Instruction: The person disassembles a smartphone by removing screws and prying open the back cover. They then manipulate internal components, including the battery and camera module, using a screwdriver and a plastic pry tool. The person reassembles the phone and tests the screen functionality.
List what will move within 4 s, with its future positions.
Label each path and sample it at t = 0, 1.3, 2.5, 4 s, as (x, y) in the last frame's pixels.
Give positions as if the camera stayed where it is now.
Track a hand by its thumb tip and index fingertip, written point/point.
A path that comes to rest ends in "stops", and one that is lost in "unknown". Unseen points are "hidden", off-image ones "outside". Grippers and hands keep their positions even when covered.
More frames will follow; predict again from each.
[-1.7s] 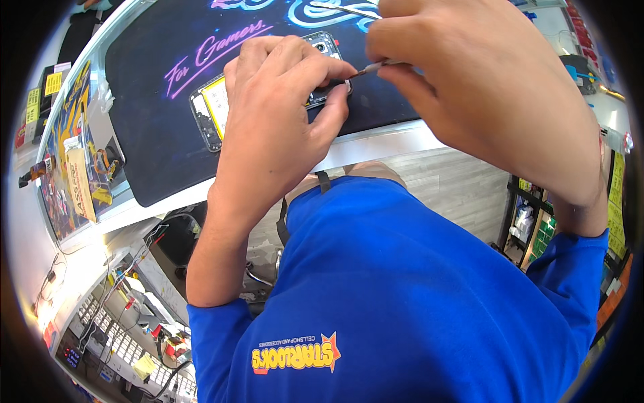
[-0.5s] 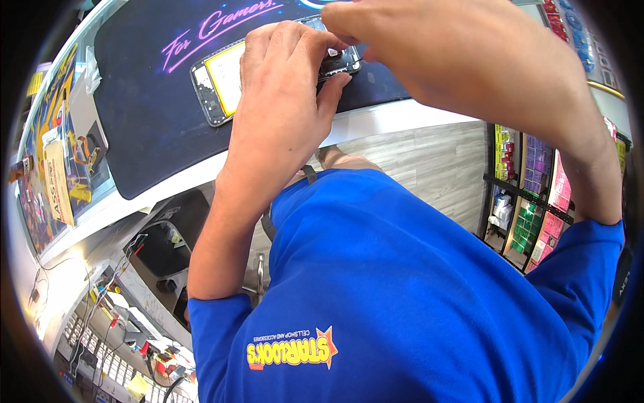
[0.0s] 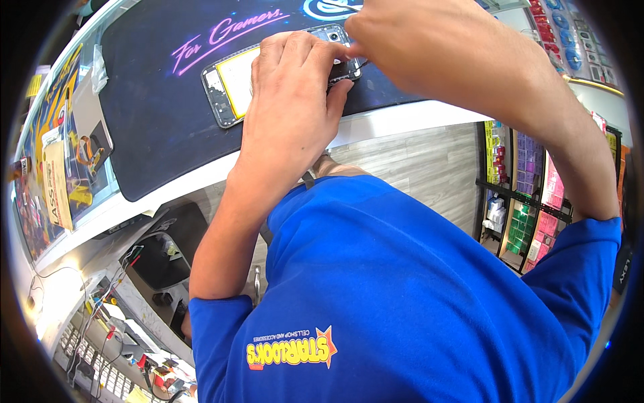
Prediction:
smartphone with back cover removed: (280, 74) (285, 77) (275, 62) (349, 56)
silver precision screwdriver with red cap: hidden hidden (366, 39) (380, 42)
left hand: (341, 84)/(342, 57) (343, 90)/(345, 64) (290, 104)/(264, 29) (330, 29)/outside
right hand: (410, 61)/(424, 62) (404, 67)/(413, 66) (382, 56)/(371, 37) (373, 68)/(345, 57)

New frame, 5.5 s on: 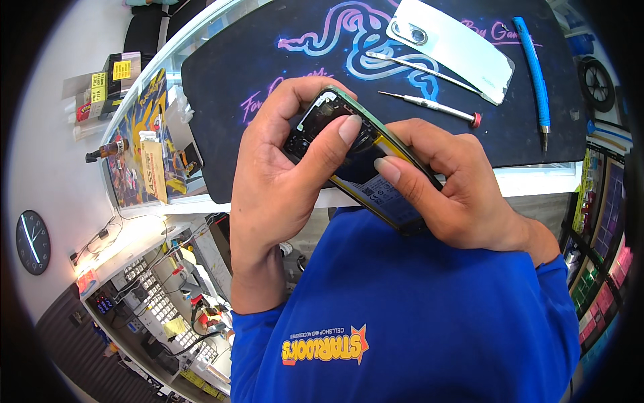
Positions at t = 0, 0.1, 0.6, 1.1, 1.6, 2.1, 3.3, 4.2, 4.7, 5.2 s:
smartphone with back cover removed: (364, 163) (364, 166) (342, 95) (302, 161) (295, 174) (292, 186) (285, 200) (303, 217) (314, 198) (319, 199)
left hand: (360, 126)/(344, 95) (361, 129)/(346, 96) (271, 163)/(300, 69) (214, 153)/(282, 91) (210, 160)/(300, 100) (212, 164)/(302, 114) (208, 174)/(267, 142) (229, 175)/(334, 164) (246, 172)/(352, 152) (251, 175)/(358, 152)
right hand: (385, 167)/(373, 151) (385, 169)/(373, 153) (360, 132)/(344, 89) (386, 188)/(370, 138) (409, 173)/(398, 139) (385, 224)/(374, 183) (312, 272)/(286, 229) (298, 209)/(307, 160) (304, 167)/(323, 150) (320, 132)/(315, 100)

